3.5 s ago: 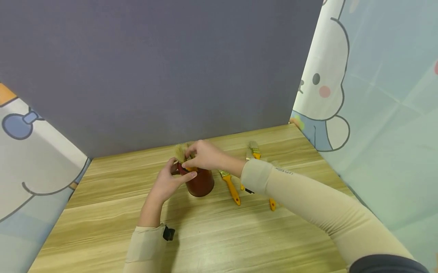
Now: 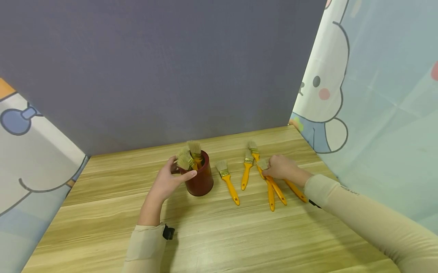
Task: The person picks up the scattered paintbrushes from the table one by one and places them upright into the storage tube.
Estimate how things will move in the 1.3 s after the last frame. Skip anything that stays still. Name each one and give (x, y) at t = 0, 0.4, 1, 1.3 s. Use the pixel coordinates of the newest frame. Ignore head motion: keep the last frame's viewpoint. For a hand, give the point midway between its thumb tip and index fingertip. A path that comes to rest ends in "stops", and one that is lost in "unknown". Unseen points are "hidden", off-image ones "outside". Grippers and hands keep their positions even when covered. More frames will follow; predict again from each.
yellow-handled paintbrush: (273, 183) (272, 182) (270, 181) (265, 175)
right hand: (270, 176) (270, 175) (267, 174) (263, 169)

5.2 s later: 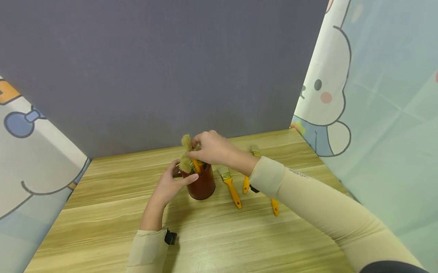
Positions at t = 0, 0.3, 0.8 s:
right hand: (186, 154) (188, 164) (187, 150)

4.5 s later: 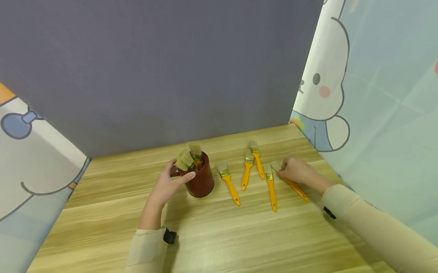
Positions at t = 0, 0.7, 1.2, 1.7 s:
yellow-handled paintbrush: (289, 181) (290, 180) (288, 175) (252, 125)
right hand: (282, 176) (283, 174) (283, 169) (253, 121)

